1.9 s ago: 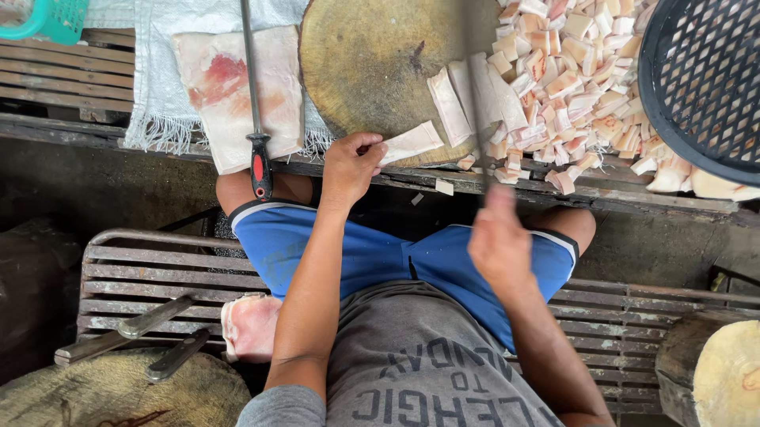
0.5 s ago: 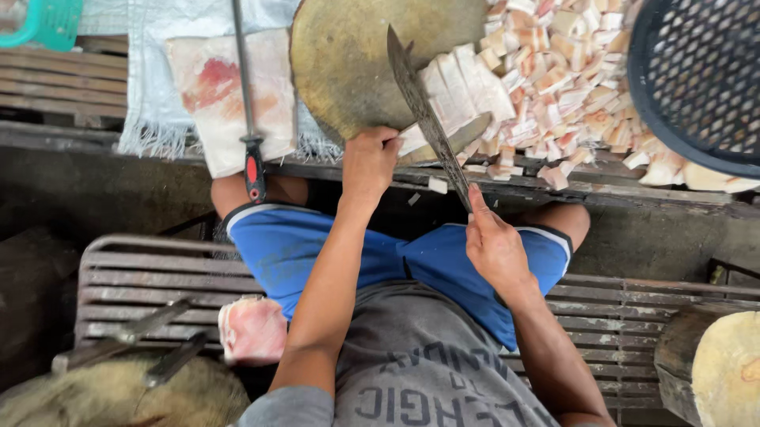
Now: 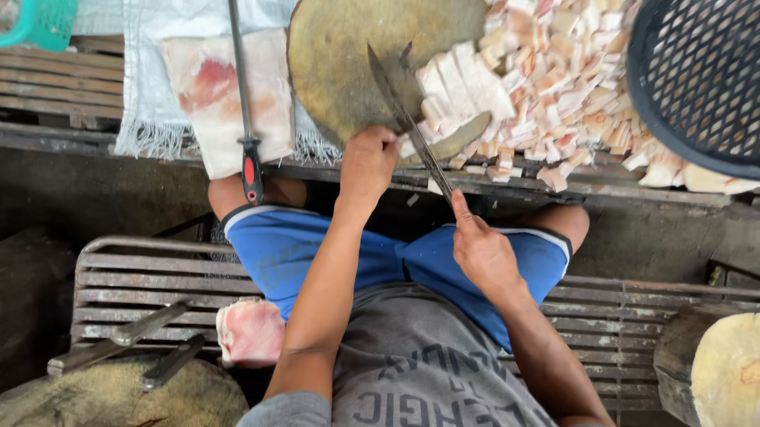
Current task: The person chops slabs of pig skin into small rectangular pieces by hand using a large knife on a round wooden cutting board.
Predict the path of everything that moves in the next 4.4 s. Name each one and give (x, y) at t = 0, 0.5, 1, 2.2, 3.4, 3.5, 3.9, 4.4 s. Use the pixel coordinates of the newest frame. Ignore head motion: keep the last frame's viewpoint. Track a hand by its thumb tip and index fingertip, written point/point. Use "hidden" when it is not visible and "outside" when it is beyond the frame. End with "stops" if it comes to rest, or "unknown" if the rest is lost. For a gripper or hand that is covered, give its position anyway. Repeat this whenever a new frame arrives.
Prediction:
large machete knife: (418, 140) (525, 139) (514, 147) (581, 90) (492, 99) (429, 131) (600, 107) (505, 126)
pig skin strip: (436, 91) (459, 82) (445, 86) (419, 133) (418, 135) (416, 137) (412, 135) hidden
left hand: (401, 139)/(393, 138) (431, 73)/(428, 42) (420, 68)/(419, 52) (391, 161)/(386, 137) (400, 153)/(393, 136) (400, 154)/(394, 136) (400, 159)/(384, 134) (418, 80)/(420, 64)
right hand: (462, 226)/(461, 188) (521, 202)/(540, 162) (513, 223)/(531, 182) (527, 209)/(563, 187) (493, 217)/(514, 186) (467, 224)/(469, 187) (526, 222)/(565, 198) (513, 207)/(527, 165)

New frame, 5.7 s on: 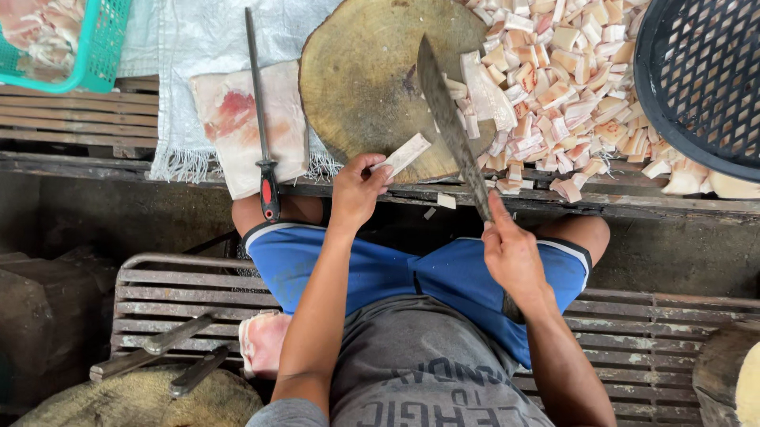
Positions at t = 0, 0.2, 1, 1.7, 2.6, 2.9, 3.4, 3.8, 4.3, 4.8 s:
large machete knife: (462, 152) (528, 122) (532, 110) (417, 160) (537, 159) (526, 157) (453, 154) (383, 152) (464, 122) (406, 153)
pig skin strip: (477, 85) (477, 85) (477, 85) (477, 85) (485, 93) (438, 72) (370, 164) (370, 162) (384, 158) (387, 158)
left hand: (391, 166)/(386, 157) (389, 182)/(378, 155) (395, 176)/(388, 159) (402, 177)/(390, 162) (474, 73)/(468, 55) (432, 62)/(433, 54) (352, 169)/(350, 162) (356, 170)/(351, 164) (375, 166)/(369, 149) (378, 159)/(371, 155)
right hand: (491, 227)/(493, 190) (535, 223)/(549, 194) (504, 235)/(528, 211) (464, 249)/(463, 209) (529, 229)/(552, 195) (520, 238)/(541, 199) (474, 239)/(487, 202) (434, 246)/(428, 207) (487, 227)/(495, 184) (456, 242)/(453, 203)

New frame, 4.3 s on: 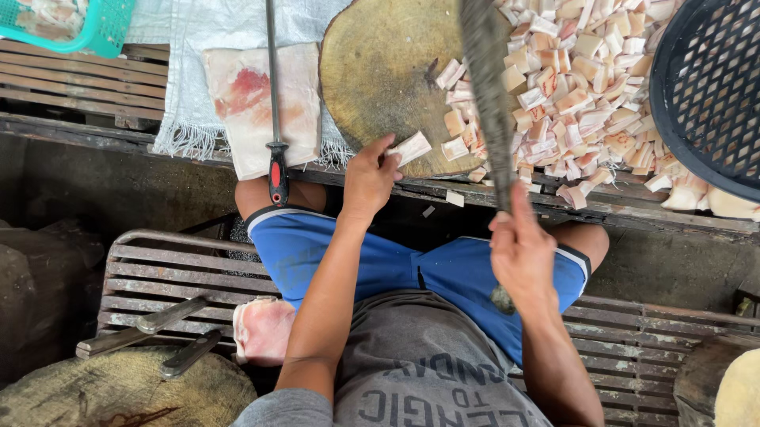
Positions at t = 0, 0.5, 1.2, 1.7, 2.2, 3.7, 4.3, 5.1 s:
large machete knife: (494, 119) (433, 145) (493, 147) (562, 156) (452, 177) (431, 158) (430, 179) (450, 122)
pig skin strip: (481, 80) (481, 80) (489, 80) (495, 80) (370, 72) (421, 155) hidden hidden
left hand: (396, 157)/(392, 139) (402, 150)/(394, 146) (406, 103)/(408, 81) (497, 87)/(497, 85) (382, 53)/(386, 41) (412, 164)/(405, 156) (383, 157)/(375, 153) (368, 123)/(365, 119)
right hand: (507, 225)/(520, 183) (476, 238)/(479, 199) (508, 232)/(522, 192) (542, 230)/(571, 194) (480, 251)/(486, 214) (470, 243)/(474, 207) (482, 248)/(481, 215) (469, 195)/(477, 155)

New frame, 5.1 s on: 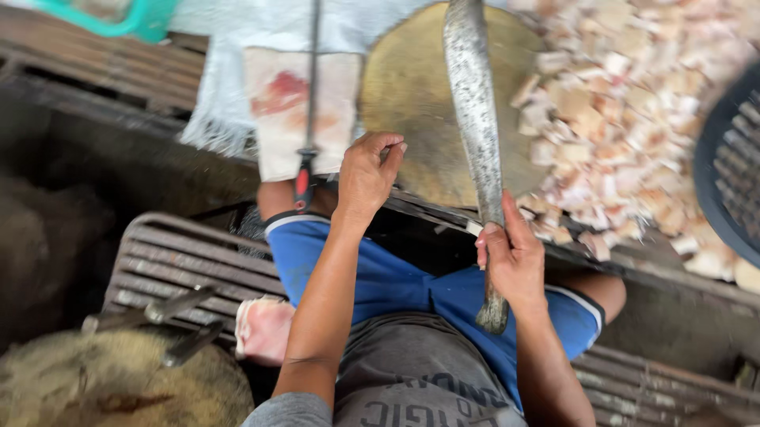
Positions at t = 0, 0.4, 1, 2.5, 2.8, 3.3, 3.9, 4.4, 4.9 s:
large machete knife: (482, 154) (374, 145) (366, 130) (578, 199) (519, 169) outside (516, 198) (747, 356) (514, 199)
pig skin slab with red stain: (300, 109) (300, 109) (291, 96) (517, 144) (506, 137) (506, 134) (493, 146) (488, 144) (490, 151)
left hand: (401, 146)/(398, 141) (302, 137)/(284, 125) (292, 131)/(284, 138) (471, 152)/(442, 140) (465, 172)/(454, 158) (466, 171)/(460, 158) (449, 185)/(445, 172) (446, 180)/(437, 174) (438, 181)/(422, 169)
right hand: (492, 228)/(505, 190) (395, 203)/(399, 168) (384, 185)/(388, 150) (563, 277)/(590, 244) (530, 263)/(545, 229) (657, 331)/(736, 326) (538, 294)/(551, 259) (663, 344)/(750, 368) (543, 294)/(553, 253)

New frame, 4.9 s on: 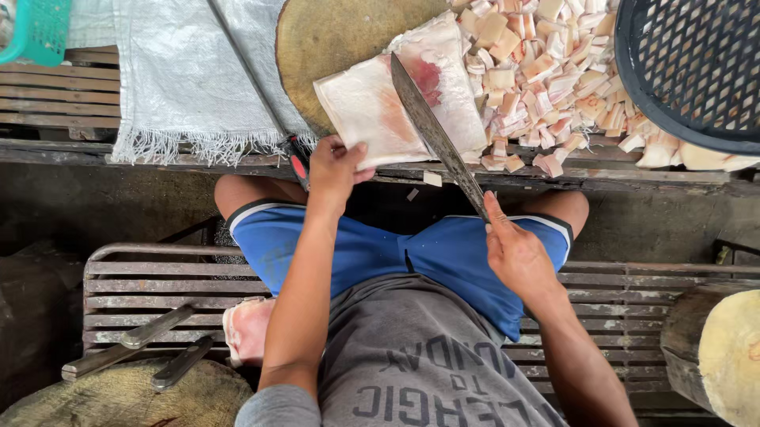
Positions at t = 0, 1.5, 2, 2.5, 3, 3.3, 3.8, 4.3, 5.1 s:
large machete knife: (443, 145) (672, 143) (447, 134) (412, 123) (409, 129) (477, 94) (418, 119) (459, 148) (522, 145)
pig skin slab with red stain: (404, 100) (398, 84) (409, 97) (397, 120) (396, 124) (396, 115) (436, 102) stops
square pale pig skin piece: hidden hidden hidden hidden hidden hidden (355, 132) (331, 120) (336, 53)
left hand: (364, 143)/(348, 136) (389, 129)/(369, 126) (380, 137)/(361, 127) (383, 176)/(364, 171) (380, 164)/(363, 156) (380, 175)/(364, 167) (363, 168)/(348, 161) (302, 119)/(295, 87) (321, 35)/outside
right hand: (490, 232)/(490, 190) (580, 224)/(627, 204) (491, 233)/(495, 193) (454, 206)/(455, 166) (455, 200)/(455, 158) (505, 203)/(518, 160) (460, 216)/(464, 177) (479, 222)/(490, 184) (519, 217)/(537, 181)

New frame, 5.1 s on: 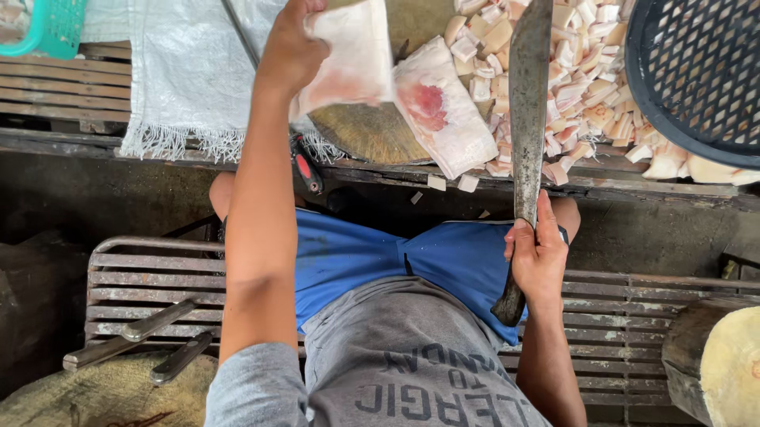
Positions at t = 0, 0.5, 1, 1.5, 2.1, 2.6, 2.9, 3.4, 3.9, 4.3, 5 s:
large machete knife: (527, 154) (519, 163) (542, 150) (497, 152) (458, 126) (496, 113) (465, 118) (672, 144) (475, 110) (493, 103) (706, 198)
pig skin slab with red stain: (443, 107) (452, 108) (451, 89) (420, 116) (412, 136) (418, 133) (404, 138) (415, 131) (387, 127) (432, 122) (432, 119)
left hand: (333, 39)/outside (440, 86)/(416, 50) (415, 82)/(396, 48) (392, 137)/(364, 102) (387, 148)/(356, 113) (386, 145)/(357, 113) (378, 153)/(351, 110) (382, 143)/(356, 106) (374, 135)/(373, 91) (409, 131)/(390, 95) (410, 130)/(390, 95)
right hand: (522, 226)/(541, 191) (518, 232)/(536, 201) (530, 225)/(553, 190) (501, 231)/(522, 193) (484, 221)/(493, 182) (508, 177)/(516, 180) (491, 214)/(499, 175) (565, 211)/(607, 192) (501, 199)/(508, 159) (506, 192)/(520, 155) (560, 209)/(617, 172)

